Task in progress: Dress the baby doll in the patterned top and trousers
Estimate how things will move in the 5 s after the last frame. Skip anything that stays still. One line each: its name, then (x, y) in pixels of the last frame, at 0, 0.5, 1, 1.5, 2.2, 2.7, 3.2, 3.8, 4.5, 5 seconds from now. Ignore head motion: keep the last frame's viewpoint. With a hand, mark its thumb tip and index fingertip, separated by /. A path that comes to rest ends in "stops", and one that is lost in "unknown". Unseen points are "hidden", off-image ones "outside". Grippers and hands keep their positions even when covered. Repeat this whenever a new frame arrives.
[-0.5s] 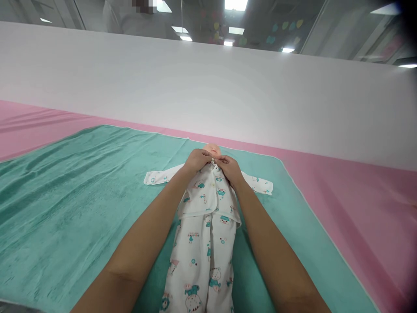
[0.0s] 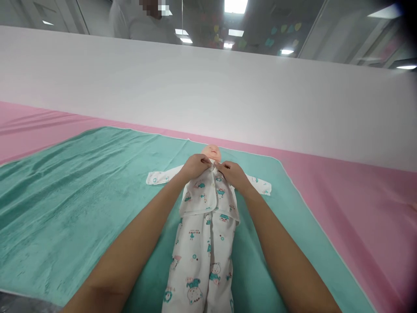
white patterned baby top: (210, 188) (209, 188) (208, 188) (208, 189) (207, 190) (208, 190) (208, 190) (208, 189) (209, 186) (207, 180)
left hand: (209, 165)/(210, 165) (212, 172)/(209, 175) (210, 172)/(204, 175) (211, 171)/(208, 175) (213, 169)/(208, 172) (215, 170)/(209, 173) (208, 173)/(204, 173) (211, 170)/(213, 168) (207, 174)/(206, 175) (208, 188)/(209, 189)
right hand: (216, 165)/(222, 173) (219, 170)/(219, 175) (218, 170)/(218, 172) (215, 171)/(215, 173) (216, 170)/(215, 172) (215, 173)/(215, 170) (214, 174)/(217, 171) (213, 174)/(214, 170) (216, 176)/(218, 176) (207, 195)/(214, 193)

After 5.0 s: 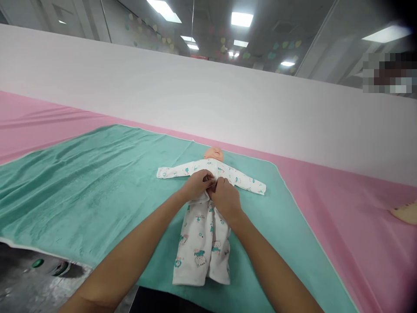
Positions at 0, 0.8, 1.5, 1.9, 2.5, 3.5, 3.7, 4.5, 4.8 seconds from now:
right hand: (211, 187)/(217, 186) (220, 183)/(219, 185) (219, 183)/(220, 184) (222, 183)/(219, 183) (217, 185)/(219, 181) (221, 181)/(220, 182) (222, 181)/(220, 182) (219, 184)/(221, 183) (217, 185)/(221, 181)

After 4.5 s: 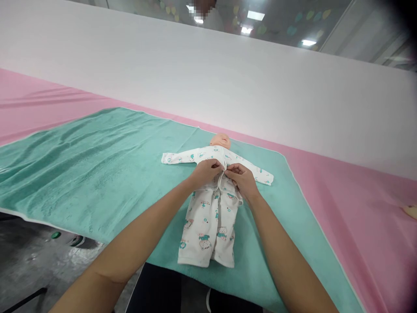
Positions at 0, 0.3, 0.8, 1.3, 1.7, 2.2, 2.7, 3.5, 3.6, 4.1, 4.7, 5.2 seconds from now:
white patterned baby top: (219, 165) (219, 165) (219, 165) (220, 165) (220, 166) (221, 171) (223, 174) (223, 174) (223, 174) (220, 170) stops
white patterned baby trousers: (210, 226) (210, 226) (210, 226) (210, 226) (210, 226) (210, 226) (216, 227) (214, 234) stops
left hand: (223, 168)/(221, 173) (224, 168)/(220, 175) (219, 170)/(219, 176) (221, 168)/(221, 171) (213, 184)/(218, 175) (194, 205)/(195, 205) (193, 255)/(203, 245) (177, 224)/(179, 225) (170, 180)/(166, 177) (169, 152)/(165, 155) (191, 151)/(191, 145) (182, 164)/(180, 154)
right hand: (227, 171)/(228, 170) (225, 172)/(228, 169) (226, 172)/(227, 168) (229, 170)/(226, 169) (226, 188)/(229, 184) (241, 207)/(237, 204) (243, 272)/(243, 274) (272, 241)/(268, 243) (278, 199)/(277, 199) (276, 169)/(277, 178) (252, 167)/(253, 159) (256, 187)/(258, 178)

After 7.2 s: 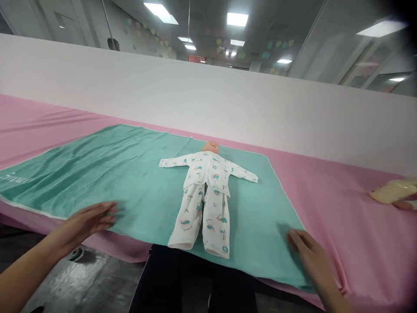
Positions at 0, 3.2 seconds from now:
right hand: (289, 231)/(288, 237) (277, 252)/(274, 223)

